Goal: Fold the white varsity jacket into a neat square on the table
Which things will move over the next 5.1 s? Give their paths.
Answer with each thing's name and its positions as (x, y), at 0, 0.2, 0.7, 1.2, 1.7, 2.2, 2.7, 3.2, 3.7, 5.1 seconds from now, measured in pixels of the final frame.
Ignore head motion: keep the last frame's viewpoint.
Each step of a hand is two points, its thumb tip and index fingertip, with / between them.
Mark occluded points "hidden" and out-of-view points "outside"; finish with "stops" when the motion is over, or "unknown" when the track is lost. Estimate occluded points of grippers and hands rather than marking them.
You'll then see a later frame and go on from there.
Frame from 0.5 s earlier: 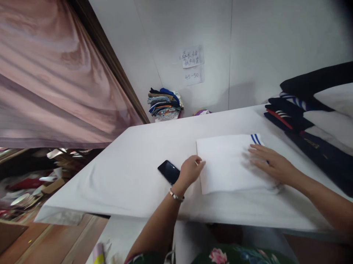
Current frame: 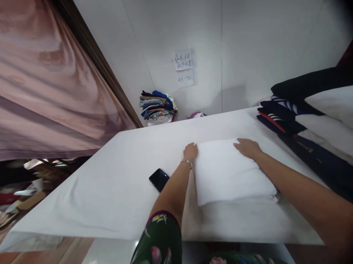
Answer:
left hand: (196, 145)/(196, 146) (197, 145)/(196, 147) (197, 145)/(194, 147) (202, 143)/(199, 139) (219, 158)/(214, 151) (220, 158)/(214, 150) (220, 157)/(214, 150) (216, 154)/(211, 148) (213, 199)/(219, 183) (221, 188)/(218, 170)
right hand: (235, 144)/(237, 142) (236, 142)/(237, 140) (235, 144)/(235, 141) (236, 142)/(236, 141) (241, 141)/(239, 138) (230, 146)/(229, 139) (236, 147)/(233, 142) (269, 153)/(261, 149) (281, 188)/(278, 173) (266, 175)/(260, 159)

